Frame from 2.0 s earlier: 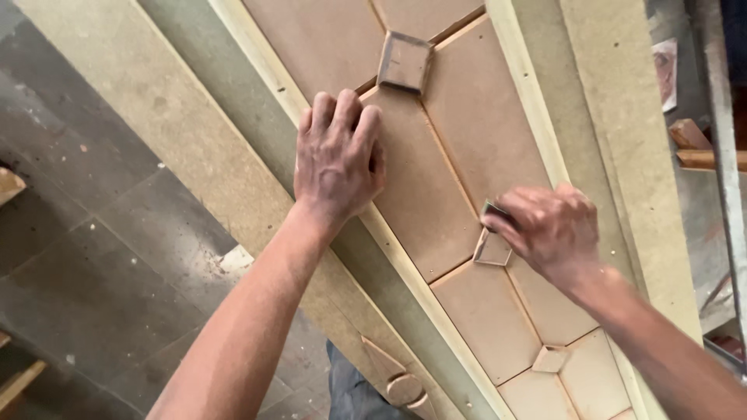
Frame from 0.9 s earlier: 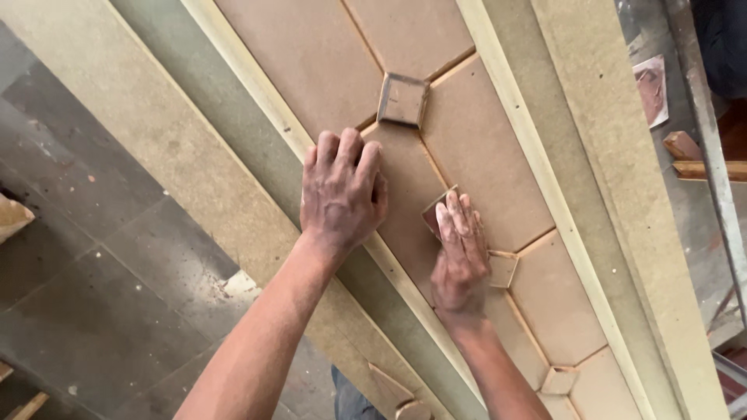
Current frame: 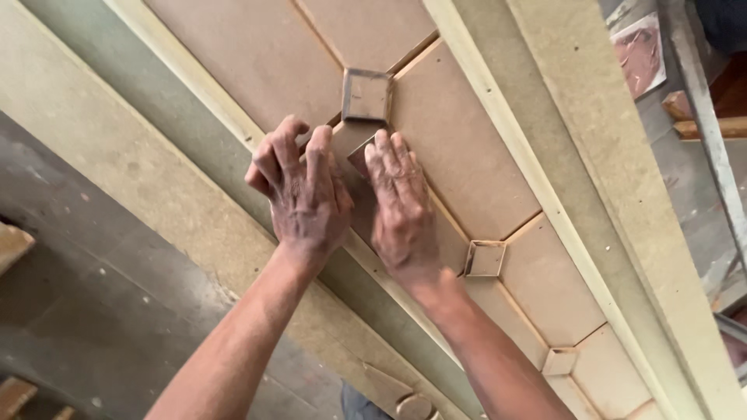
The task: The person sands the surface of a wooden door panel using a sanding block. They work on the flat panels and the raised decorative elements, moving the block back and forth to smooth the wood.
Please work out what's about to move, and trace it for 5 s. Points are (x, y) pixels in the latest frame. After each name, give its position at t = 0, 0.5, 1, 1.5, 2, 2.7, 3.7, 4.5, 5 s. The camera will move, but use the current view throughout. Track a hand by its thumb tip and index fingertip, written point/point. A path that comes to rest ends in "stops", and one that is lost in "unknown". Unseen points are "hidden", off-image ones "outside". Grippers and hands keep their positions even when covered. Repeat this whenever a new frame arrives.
maroon sanding block with green edge: (365, 159) (367, 159) (369, 169) (371, 170) (392, 193) hidden (406, 147) (465, 72) (457, 63)
left hand: (327, 160)/(327, 132) (333, 159)/(329, 131) (328, 157)/(324, 124) (325, 156)/(324, 118) (327, 154)/(325, 113) (326, 150)/(324, 113) (320, 146)/(306, 102) (306, 5)/outside (309, 20)/outside
right hand: (396, 196)/(375, 153) (395, 198)/(375, 154) (399, 208)/(377, 160) (402, 205)/(382, 158) (418, 221)/(402, 178) (395, 196)/(382, 152) (403, 151)/(413, 129) (444, 54)/(471, 72) (440, 50)/(457, 64)

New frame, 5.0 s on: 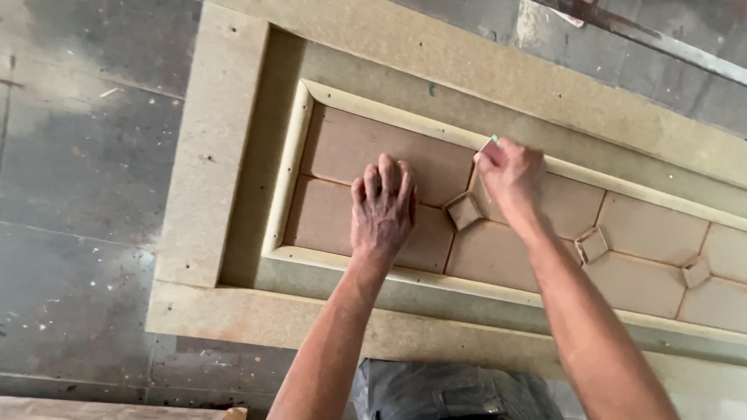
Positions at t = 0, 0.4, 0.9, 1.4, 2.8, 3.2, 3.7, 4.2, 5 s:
maroon sanding block with green edge: (490, 157) (505, 162) (502, 179) (493, 195) (491, 177) (518, 182) (419, 203) (408, 168) (434, 143)
left hand: (411, 190)/(402, 162) (412, 187)/(403, 158) (412, 187)/(406, 159) (408, 186)/(404, 155) (407, 185)/(399, 156) (414, 186)/(403, 169) (421, 196)/(414, 191) (420, 175)/(404, 154) (445, 151)/(425, 142)
right hand: (477, 154)/(489, 156) (487, 154)/(504, 156) (482, 178)/(500, 181) (472, 179)/(487, 181) (472, 170)/(478, 173) (519, 164)/(519, 164) (437, 211)/(435, 211) (505, 177)/(521, 167) (497, 177)/(512, 163)

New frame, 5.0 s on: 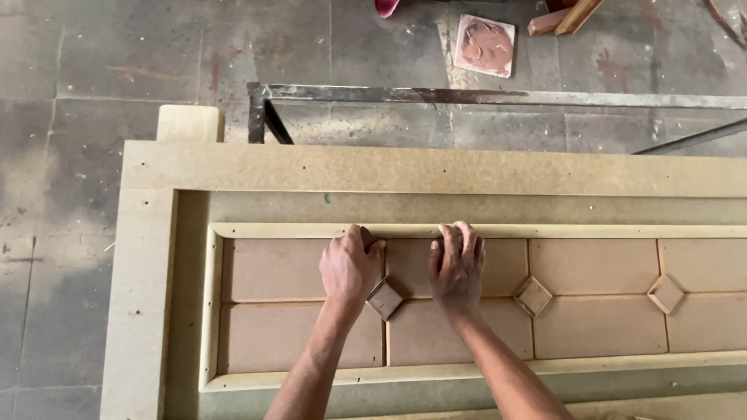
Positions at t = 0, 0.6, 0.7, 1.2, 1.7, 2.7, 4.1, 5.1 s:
maroon sanding block with green edge: (369, 240) (375, 247) (375, 249) (380, 254) (383, 268) (349, 282) (382, 316) (392, 343)
left hand: (381, 242)/(362, 242) (379, 273)/(368, 260) (381, 259)/(366, 251) (375, 256)/(371, 259) (383, 266)/(377, 265) (369, 286)/(359, 291) (387, 319)/(374, 323) (393, 332)/(388, 346)

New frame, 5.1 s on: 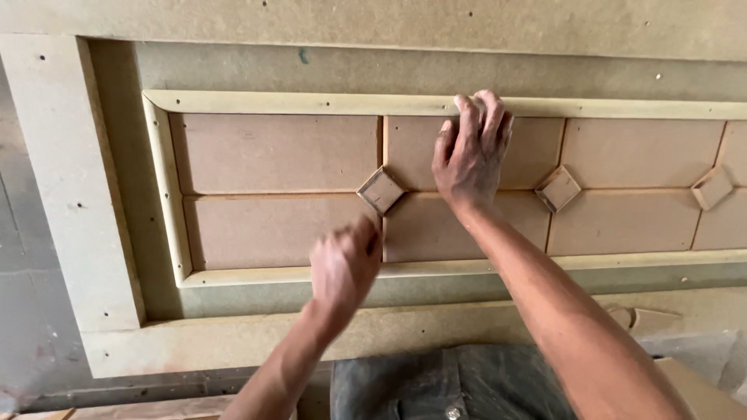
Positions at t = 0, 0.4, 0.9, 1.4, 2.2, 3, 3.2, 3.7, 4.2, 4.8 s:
maroon sanding block with green edge: (369, 237) (375, 231) (375, 221) (363, 209) (413, 236) (383, 248) (383, 219) (389, 235) (379, 226) (389, 251)
left hand: (373, 226)/(364, 238) (377, 228)/(375, 231) (382, 214)/(376, 226) (371, 201)/(363, 207) (405, 289)/(405, 274) (256, 267)/(252, 250) (256, 261)/(250, 247) stops
right hand: (449, 123)/(460, 96) (454, 126)/(466, 100) (455, 121)/(468, 94) (455, 110)/(471, 83) (406, 234)/(410, 219) (364, 251)/(392, 240) (354, 231)/(375, 222) (365, 242)/(393, 230) (359, 252)/(379, 229) (370, 259)/(394, 240)

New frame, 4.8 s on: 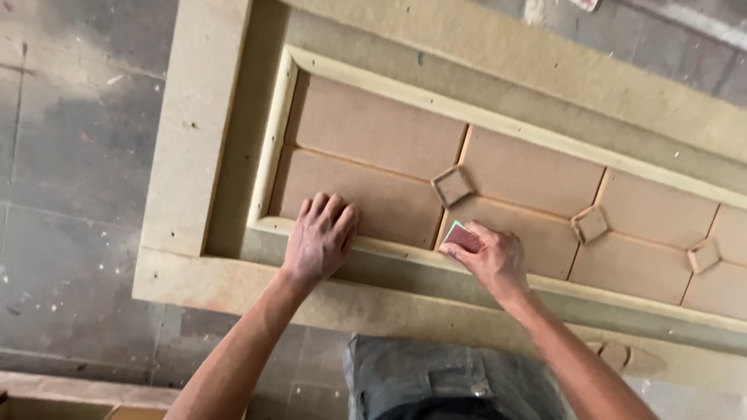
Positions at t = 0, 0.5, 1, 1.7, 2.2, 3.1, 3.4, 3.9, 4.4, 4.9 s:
maroon sanding block with green edge: (461, 239) (428, 192) (367, 191) (294, 162) (346, 182) (392, 209) (299, 184) (299, 183) (297, 186) (302, 180)
left hand: (353, 229)/(354, 216) (280, 187)/(270, 164) (286, 194)/(277, 166) (285, 199)/(272, 165) (283, 204)/(273, 167) (284, 203)/(273, 167) (284, 198)/(266, 164) (283, 201)/(268, 165) (281, 199)/(263, 163) (274, 196)/(260, 163)
right hand: (444, 244)/(465, 231) (419, 198)/(434, 185) (377, 186)/(365, 176) (316, 155)/(293, 147) (349, 191)/(333, 168) (405, 225)/(385, 194) (321, 195)/(301, 169) (326, 194)/(306, 167) (319, 187)/(302, 164) (331, 200)/(314, 175)

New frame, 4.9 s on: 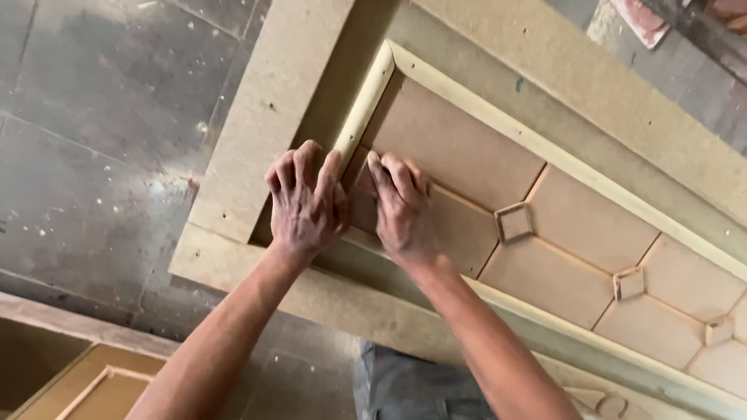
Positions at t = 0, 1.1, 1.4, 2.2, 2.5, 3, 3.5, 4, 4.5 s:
maroon sanding block with green edge: (368, 178) (471, 180) (391, 120) (473, 176) (415, 140) (459, 172) (484, 170) (389, 122) (414, 143)
right hand: (394, 206)/(383, 177) (450, 194)/(491, 173) (375, 147)/(418, 135) (451, 189)/(493, 179) (398, 154)/(444, 135) (446, 188)/(483, 161) (459, 187)/(497, 176) (364, 137)/(402, 116) (386, 149)/(422, 148)

